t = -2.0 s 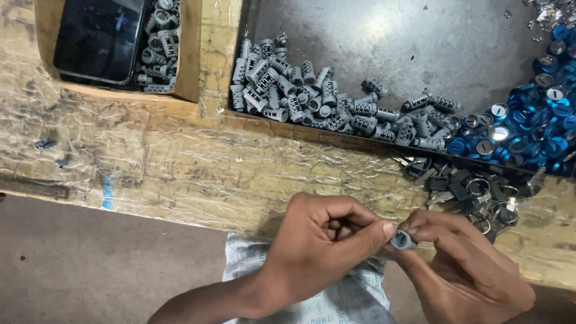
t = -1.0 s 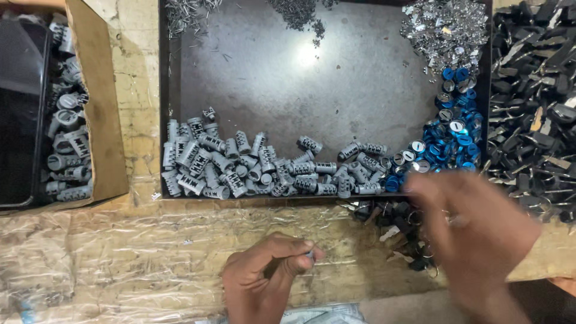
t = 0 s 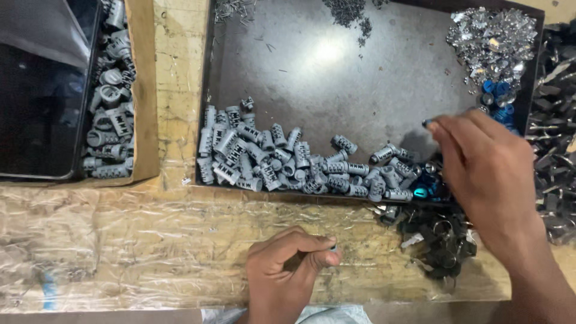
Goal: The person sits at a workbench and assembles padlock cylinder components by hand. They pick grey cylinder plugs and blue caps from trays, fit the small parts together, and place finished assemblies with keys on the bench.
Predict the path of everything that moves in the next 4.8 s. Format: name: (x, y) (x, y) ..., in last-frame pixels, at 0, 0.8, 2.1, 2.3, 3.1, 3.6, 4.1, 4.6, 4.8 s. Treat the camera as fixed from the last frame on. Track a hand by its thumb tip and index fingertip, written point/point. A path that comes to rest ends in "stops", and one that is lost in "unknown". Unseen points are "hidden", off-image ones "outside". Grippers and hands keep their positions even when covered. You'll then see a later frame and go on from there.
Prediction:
grey cylinder plug: (332, 248) outside (313, 291) (310, 299) (323, 262) (328, 246) (334, 229) (329, 226) (329, 226)
blue cap: (428, 123) hidden (318, 287) (313, 295) (327, 261) (335, 247) (344, 231) stops
pair of black-headed keys on a ring: hidden hidden (364, 273) (357, 285) (340, 265) (373, 253) (359, 241) stops
left hand: (334, 251)/(329, 244) outside (323, 295)/(327, 273) (322, 297)/(320, 283) (324, 262)/(325, 258) (347, 247)/(351, 235) (329, 240)/(340, 247) (328, 243)/(329, 241) (330, 238)/(320, 244)
right hand: (432, 140)/(436, 134) outside (375, 275)/(368, 255) (367, 276)/(367, 266) (334, 265)/(336, 250) (443, 154)/(440, 127) (404, 214)/(406, 210) (395, 123)/(393, 110) (378, 79)/(375, 62)

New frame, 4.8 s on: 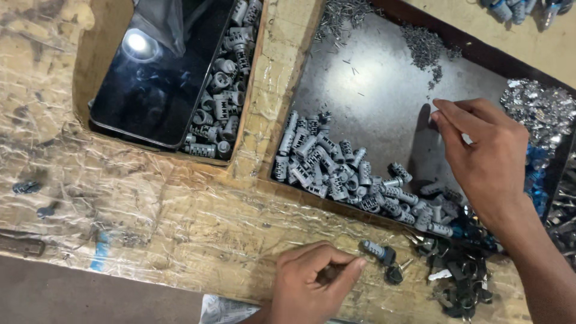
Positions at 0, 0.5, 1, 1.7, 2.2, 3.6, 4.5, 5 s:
left hand: (361, 259)/(349, 263) (356, 258)/(353, 261) (345, 251)/(342, 256) (348, 253)/(344, 259) (351, 256)/(347, 261) (397, 302)/(394, 298) (348, 247)/(345, 249) (358, 254)/(353, 255)
right hand: (436, 124)/(436, 109) (453, 118)/(454, 110) (454, 128)/(454, 117) (464, 123)/(463, 119) (465, 125)/(466, 113) (411, 297)/(396, 297) (413, 143)/(410, 129) (402, 103)/(372, 92)

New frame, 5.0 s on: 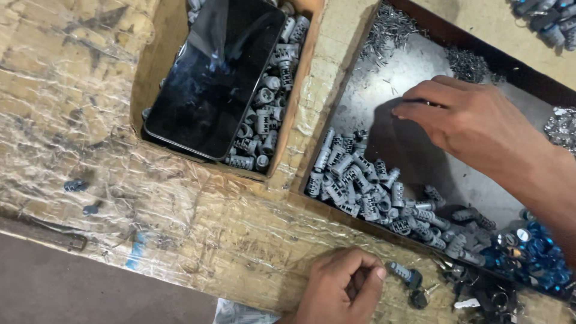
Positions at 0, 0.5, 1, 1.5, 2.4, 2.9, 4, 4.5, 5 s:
grey cylinder plug: (435, 195) (435, 195) (435, 195) (435, 195) (475, 178) outside outside outside outside
tiny silver metal plate: hidden hidden (419, 307) (411, 315) outside outside hidden outside hidden
left hand: (381, 273)/(375, 274) (365, 254)/(362, 258) (412, 303)/(416, 302) (408, 315)/(412, 317) (379, 279)/(380, 282) (415, 321)/outside outside outside outside
right hand: (436, 123)/(406, 110) (400, 126)/(407, 117) (412, 310)/(432, 311) outside/(430, 323) (463, 189)/(470, 165) outside/(434, 323) outside outside outside

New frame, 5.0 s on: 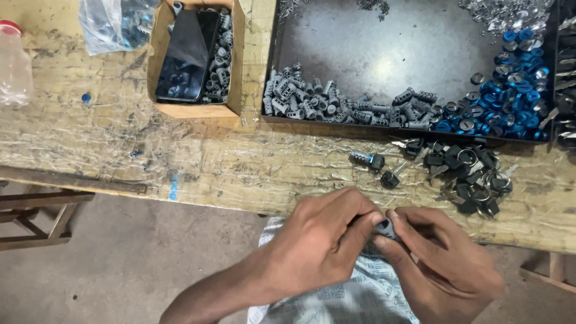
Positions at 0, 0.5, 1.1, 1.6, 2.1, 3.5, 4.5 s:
grey cylinder plug: (360, 158) (360, 158) (360, 158) (360, 158) (360, 158) (412, 187) (380, 189)
blue cap: (370, 160) (370, 160) (370, 160) (370, 160) (370, 160) (409, 191) (378, 191)
pair of black-headed keys on a ring: (384, 171) (384, 171) (384, 171) (384, 171) (384, 171) (407, 212) (369, 200)
grey cylinder plug: (384, 228) (374, 207) (331, 186) (337, 195) (380, 217) (340, 226) hidden
blue cap: (477, 78) (477, 78) (475, 76) (452, 76) (387, 222) (344, 225) hidden
left hand: (376, 218)/(374, 218) (376, 209)/(365, 205) (330, 193)/(326, 188) (340, 207)/(339, 197) (386, 229)/(383, 221) (344, 227)/(344, 224) (368, 232)/(362, 239)
right hand: (389, 236)/(403, 213) (372, 233)/(382, 213) (486, 76)/(495, 77) (476, 82)/(489, 82) (394, 236)/(397, 225) (408, 220)/(398, 210) (365, 220)/(370, 205)

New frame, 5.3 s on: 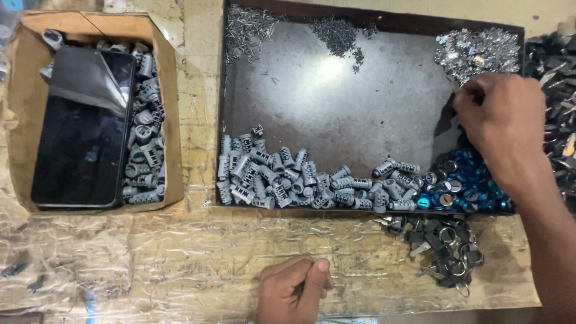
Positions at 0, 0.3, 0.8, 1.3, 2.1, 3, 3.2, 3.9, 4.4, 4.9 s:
tiny silver metal plate: (455, 90) (352, 260) hidden hidden hidden (383, 288) (376, 287) hidden hidden (359, 276)
left hand: (323, 260)/(324, 284) (346, 274)/(350, 265) (330, 254)/(331, 250) (319, 250)/(319, 259) (330, 246)/(330, 251) (372, 299)/(363, 300) (367, 292)/(360, 293) (342, 243)/(339, 245) (327, 234)/(329, 241) (348, 275)/(357, 273)
right hand: (454, 95)/(459, 97) (361, 268)/(366, 253) (401, 113)/(399, 104) (393, 146)/(393, 143) (383, 111)/(386, 109) (388, 289)/(392, 284) (391, 273)/(398, 263) (314, 80)/(296, 75) (336, 130)/(341, 121) (356, 279)/(371, 287)

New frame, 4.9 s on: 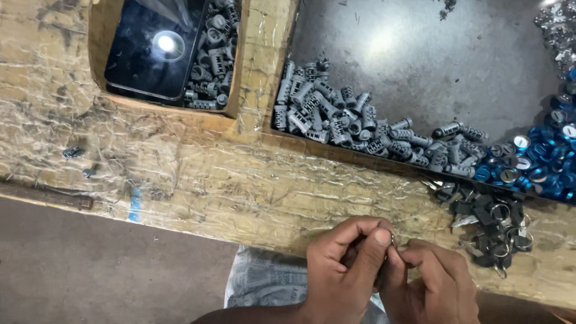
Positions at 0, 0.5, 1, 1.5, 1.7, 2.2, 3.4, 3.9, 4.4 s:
grey cylinder plug: (473, 132) (473, 132) (473, 132) (473, 132) (473, 132) (473, 132) (473, 132) (506, 128) (424, 257)
tiny silver metal plate: (392, 238) (398, 253) (398, 247) (404, 254) hidden hidden hidden hidden (413, 258)
left hand: (382, 235)/(390, 235) (387, 251)/(394, 251) (392, 242)/(397, 249) (395, 249)/(400, 250) (396, 254)/(400, 254) (398, 253)/(403, 252) (389, 232)/(393, 237) (380, 217)/(386, 222) (401, 248)/(409, 265)
right hand: (385, 245)/(399, 255) (399, 259)/(418, 244) (389, 263)/(402, 247) (400, 271)/(409, 255) (408, 268)/(410, 257) (412, 261)/(416, 256) (474, 208)/(471, 194) (503, 157)/(508, 133) (430, 266)/(438, 243)

